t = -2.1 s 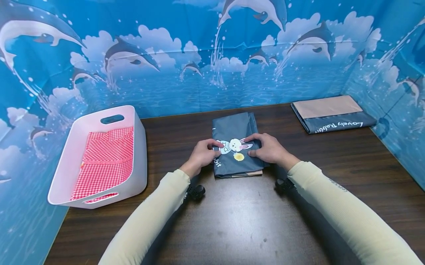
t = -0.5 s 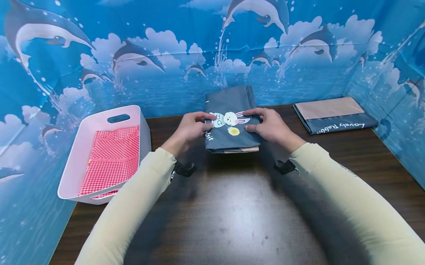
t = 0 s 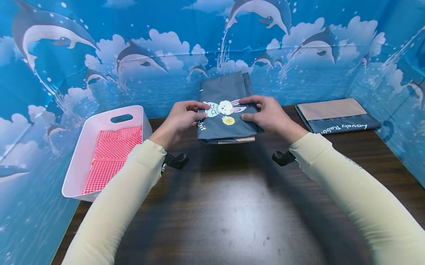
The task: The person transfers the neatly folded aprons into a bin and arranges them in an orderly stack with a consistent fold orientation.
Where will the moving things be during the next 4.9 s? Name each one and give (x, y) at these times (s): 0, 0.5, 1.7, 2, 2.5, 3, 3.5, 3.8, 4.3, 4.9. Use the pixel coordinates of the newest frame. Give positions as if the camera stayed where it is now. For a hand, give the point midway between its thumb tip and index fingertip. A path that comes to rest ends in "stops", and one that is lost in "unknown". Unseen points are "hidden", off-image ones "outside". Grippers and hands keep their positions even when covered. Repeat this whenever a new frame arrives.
folded dark gray apron with rabbit picture: (227, 108) (224, 110) (169, 123) (156, 128) (144, 126) (127, 131) (112, 138) (107, 139) (104, 142) (104, 142)
left hand: (203, 111) (200, 112) (147, 124) (132, 129) (118, 127) (99, 131) (84, 138) (78, 142) (75, 145) (75, 146)
right hand: (235, 109) (232, 111) (182, 123) (169, 129) (158, 128) (141, 137) (130, 144) (126, 145) (122, 147) (123, 147)

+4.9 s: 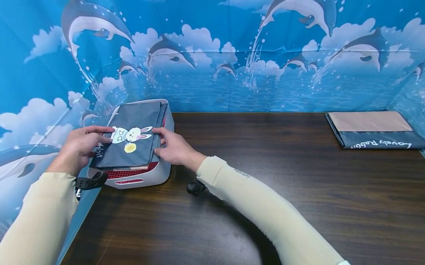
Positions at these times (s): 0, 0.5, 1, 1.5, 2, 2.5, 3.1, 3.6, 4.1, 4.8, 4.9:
folded dark gray apron with rabbit picture: (133, 135) (132, 136) (131, 137) (131, 137) (130, 137) (145, 150) stops
left hand: (105, 134) (103, 135) (103, 135) (102, 135) (101, 136) (102, 134) (145, 137) (173, 142) (184, 140) (279, 144) (288, 144)
right hand: (148, 140) (147, 140) (147, 141) (147, 140) (145, 142) (144, 144) (190, 128) (278, 117) (356, 141) (357, 148) (356, 149)

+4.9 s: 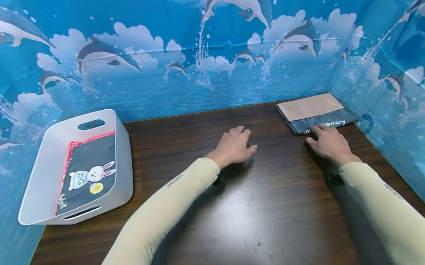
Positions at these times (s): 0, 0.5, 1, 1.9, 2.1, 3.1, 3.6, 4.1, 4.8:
folded gray apron with tan pocket: (315, 114) (297, 120) (282, 127) (254, 143) (238, 150) (232, 154) (222, 159) (222, 160) (225, 160)
left hand: (247, 139) (264, 140) (273, 148) (252, 173) (242, 183) (217, 164) (208, 170) (194, 157) (195, 155)
right hand: (305, 133) (293, 141) (281, 151) (263, 161) (252, 165) (243, 159) (232, 161) (244, 144) (236, 153)

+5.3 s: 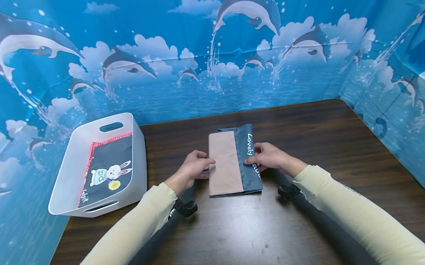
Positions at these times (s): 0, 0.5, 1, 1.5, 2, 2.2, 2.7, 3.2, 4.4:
folded gray apron with tan pocket: (234, 161) (231, 159) (229, 156) (228, 159) (230, 161) (230, 162) (230, 161) (230, 162) (224, 133)
left hand: (205, 158) (209, 158) (207, 152) (204, 154) (209, 159) (208, 159) (210, 161) (210, 162) (200, 130)
right hand: (241, 158) (238, 153) (238, 150) (239, 153) (240, 157) (240, 157) (241, 159) (241, 159) (239, 128)

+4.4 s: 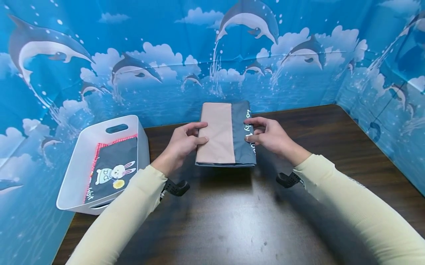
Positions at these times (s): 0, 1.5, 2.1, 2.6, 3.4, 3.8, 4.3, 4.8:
folded gray apron with tan pocket: (226, 134) (203, 131) (167, 137) (134, 144) (105, 157) (92, 161) (90, 162) (93, 157)
left hand: (202, 131) (178, 127) (142, 134) (109, 140) (74, 155) (61, 161) (57, 163) (62, 157)
right hand: (239, 130) (218, 126) (183, 131) (156, 140) (125, 159) (111, 165) (107, 165) (110, 159)

